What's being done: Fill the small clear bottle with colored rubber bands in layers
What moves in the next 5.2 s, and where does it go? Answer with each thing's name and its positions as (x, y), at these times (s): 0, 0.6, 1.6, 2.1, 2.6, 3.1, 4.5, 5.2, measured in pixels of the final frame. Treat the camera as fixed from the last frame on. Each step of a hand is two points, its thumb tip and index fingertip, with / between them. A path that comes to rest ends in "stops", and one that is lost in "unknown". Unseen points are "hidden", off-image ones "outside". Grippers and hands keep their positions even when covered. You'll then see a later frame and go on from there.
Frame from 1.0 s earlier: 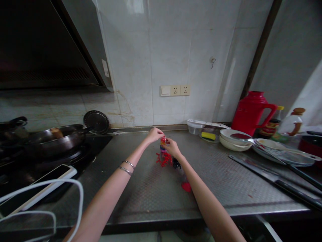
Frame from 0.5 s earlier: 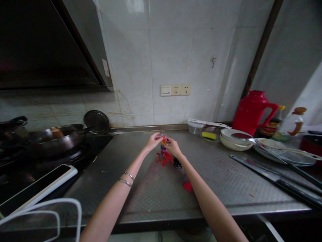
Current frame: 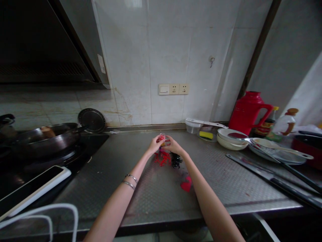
pinch of red rubber bands: hidden hidden (165, 151) (166, 140) (162, 134) (160, 135) hidden hidden

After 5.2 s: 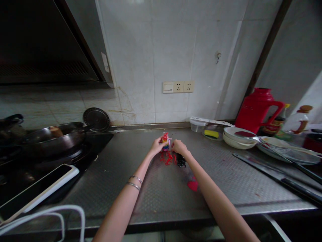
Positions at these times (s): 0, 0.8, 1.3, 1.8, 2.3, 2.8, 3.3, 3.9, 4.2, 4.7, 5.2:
pinch of red rubber bands: (172, 152) (165, 132) (166, 134) hidden hidden hidden hidden hidden hidden hidden hidden
left hand: (168, 143)/(167, 137) (168, 143)/(168, 137) (168, 143)/(167, 136) (167, 143)/(168, 138) (168, 143)/(167, 136) (167, 144)/(167, 138) (159, 151)/(160, 152) (163, 157)/(162, 158) (167, 162)/(163, 162) (164, 164)/(164, 163) (163, 156)/(163, 157)
right hand: (174, 150)/(172, 147) (166, 132)/(164, 131) (168, 130)/(167, 135) (161, 131)/(164, 133) (170, 125)/(167, 132) (165, 139)/(165, 138) stops

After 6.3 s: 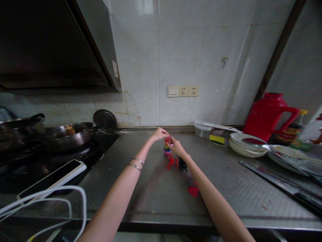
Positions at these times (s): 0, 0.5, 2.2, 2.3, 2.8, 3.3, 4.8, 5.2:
pinch of red rubber bands: hidden hidden (170, 157) (171, 157) (171, 158) (172, 159) (174, 145) (171, 132)
left hand: (169, 136)/(169, 136) (165, 135)/(166, 132) (169, 150)/(169, 145) stops
right hand: (166, 143)/(167, 141) (166, 143)/(167, 140) (174, 156)/(169, 157) (174, 156)/(169, 157) (175, 158)/(169, 160) (173, 161)/(171, 162) (173, 147)/(170, 145) (170, 133)/(168, 132)

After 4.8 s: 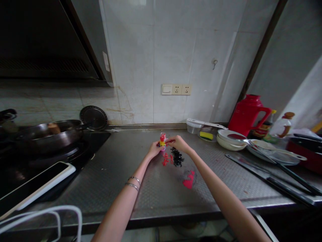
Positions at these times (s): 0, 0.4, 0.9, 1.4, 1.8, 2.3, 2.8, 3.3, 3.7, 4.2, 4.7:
pinch of red rubber bands: (170, 142) (166, 130) (164, 132) (163, 133) (163, 133) (163, 136) hidden hidden hidden hidden hidden
right hand: (169, 144)/(165, 143) (165, 131)/(163, 130) (164, 133)/(162, 132) (163, 134)/(162, 133) (162, 132)/(162, 133) (164, 128)/(164, 135) (159, 130)/(164, 136) (161, 127)/(164, 136) (172, 145)/(168, 145) (171, 155)/(169, 152) (168, 156)/(167, 152)

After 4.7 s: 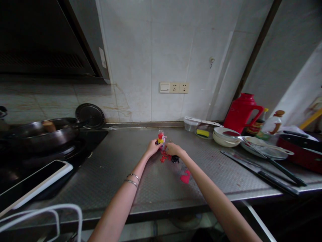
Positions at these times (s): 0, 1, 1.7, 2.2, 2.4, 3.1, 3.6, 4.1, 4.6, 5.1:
pinch of red rubber bands: hidden (164, 155) (164, 156) (164, 153) (164, 153) (165, 148) (167, 135) (163, 126) (162, 129) (161, 131)
right hand: (166, 153)/(165, 149) (169, 158)/(165, 153) (166, 160)/(162, 155) (165, 155)/(163, 155) (166, 154)/(164, 156) (168, 151)/(163, 151) (165, 136)/(164, 136) (163, 127)/(161, 126) (163, 130)/(161, 128) (162, 131)/(160, 131)

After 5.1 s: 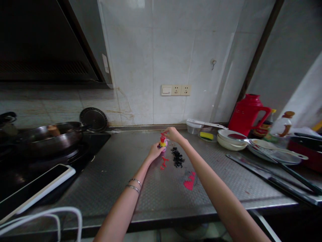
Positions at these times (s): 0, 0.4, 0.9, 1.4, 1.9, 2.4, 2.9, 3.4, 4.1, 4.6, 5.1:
pinch of red rubber bands: (164, 163) (164, 163) (164, 163) (164, 163) (166, 164) (165, 165) (163, 163) (166, 155) (164, 133) hidden hidden
right hand: (165, 135)/(162, 135) (162, 133)/(165, 136) (170, 135)/(170, 139) unknown

